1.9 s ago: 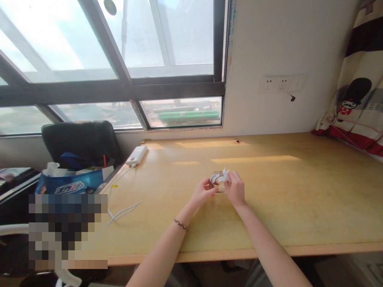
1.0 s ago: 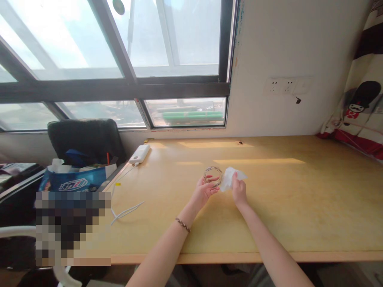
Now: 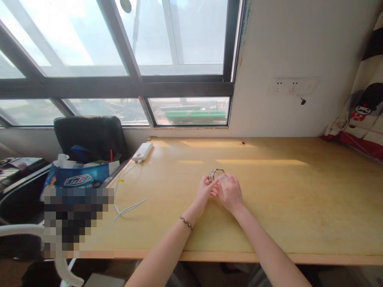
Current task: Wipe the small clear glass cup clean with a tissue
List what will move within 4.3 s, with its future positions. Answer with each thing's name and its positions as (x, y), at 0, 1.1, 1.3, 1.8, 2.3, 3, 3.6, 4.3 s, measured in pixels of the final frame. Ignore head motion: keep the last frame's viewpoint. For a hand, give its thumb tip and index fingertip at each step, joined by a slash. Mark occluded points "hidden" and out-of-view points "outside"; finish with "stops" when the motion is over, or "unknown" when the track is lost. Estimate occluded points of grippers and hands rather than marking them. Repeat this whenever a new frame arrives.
small clear glass cup: (218, 177) (221, 176) (226, 180) (225, 178) (225, 178) (220, 185) (225, 177) (230, 176)
white tissue: (219, 183) (238, 178) (230, 175) (227, 182) (226, 176) (209, 171) (217, 182) (231, 181)
left hand: (218, 180)/(215, 180) (221, 187)/(219, 176) (223, 192)/(226, 179) (222, 192)/(224, 177) (225, 192)/(223, 177) (211, 176)/(212, 180) (222, 184)/(224, 175) (223, 194)/(232, 184)
right hand: (218, 185)/(216, 182) (244, 174)/(243, 172) (238, 178)/(237, 175) (229, 187)/(230, 178) (234, 174)/(229, 173) (231, 178)/(227, 187) (234, 175)/(231, 182) (240, 174)/(236, 176)

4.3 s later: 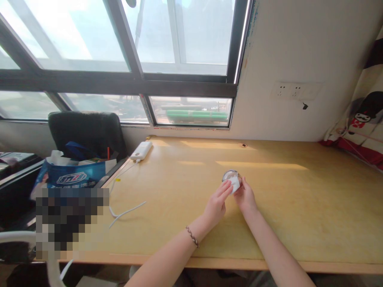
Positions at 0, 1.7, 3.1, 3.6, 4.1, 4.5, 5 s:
small clear glass cup: (232, 179) (234, 179) (221, 181) (223, 182) (224, 184) (223, 182) (225, 179)
white tissue: (234, 184) (232, 190) (220, 189) (222, 189) (223, 191) (221, 189) (216, 175)
left hand: (224, 197)/(234, 187) (228, 200)/(241, 197) (214, 181)/(218, 181) (216, 181)/(220, 182) (219, 182)/(224, 182) (219, 182)/(222, 180) (218, 182)/(219, 174)

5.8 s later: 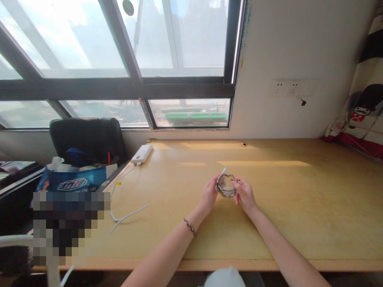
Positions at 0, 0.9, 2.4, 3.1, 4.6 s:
white tissue: (222, 175) (234, 176) (235, 185) (232, 192) (231, 190)
left hand: (217, 178)/(223, 175) (219, 182)/(232, 189) (234, 199)/(223, 181) (237, 211)/(226, 185) (226, 191)/(216, 181)
right hand: (234, 182)/(232, 182) (234, 184)/(233, 181) (234, 182)/(233, 182) (229, 191)/(228, 193) (230, 187)/(230, 189)

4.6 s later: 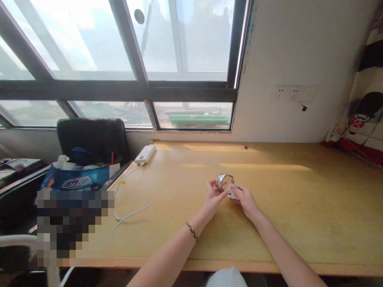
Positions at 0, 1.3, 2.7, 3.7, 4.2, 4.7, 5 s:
small clear glass cup: (224, 184) (225, 183) (228, 184) (279, 167) stops
white tissue: (232, 191) (230, 191) (234, 196) (283, 173) (285, 172) (230, 185) (226, 182)
left hand: (228, 192)/(218, 182) (221, 184)/(223, 183) (220, 183)/(225, 181) (226, 189)/(234, 190) (229, 191)/(236, 192) (231, 192)/(232, 190) (227, 187)/(225, 187)
right hand: (232, 188)/(231, 191) (231, 193)/(227, 189) (227, 196)/(225, 192) (280, 172)/(281, 172) (281, 172)/(282, 166) (231, 177)/(223, 178) (236, 180)/(228, 179)

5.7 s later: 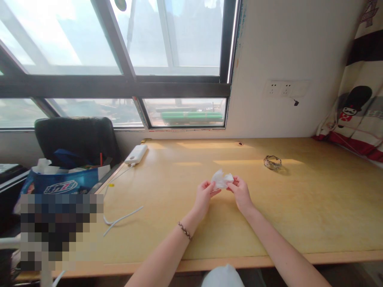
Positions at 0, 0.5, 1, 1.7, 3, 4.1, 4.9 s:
left hand: (215, 182)/(215, 187) (221, 185)/(218, 176) (219, 187)/(217, 179) (216, 190)/(216, 190) (208, 179)/(209, 180) (208, 177)/(212, 176) (219, 185)/(214, 176)
right hand: (228, 183)/(229, 180) (228, 183)/(230, 175) (231, 182)/(230, 178) (235, 178)/(234, 179) (226, 183)/(224, 179) (236, 183)/(233, 186) (227, 181)/(227, 181)

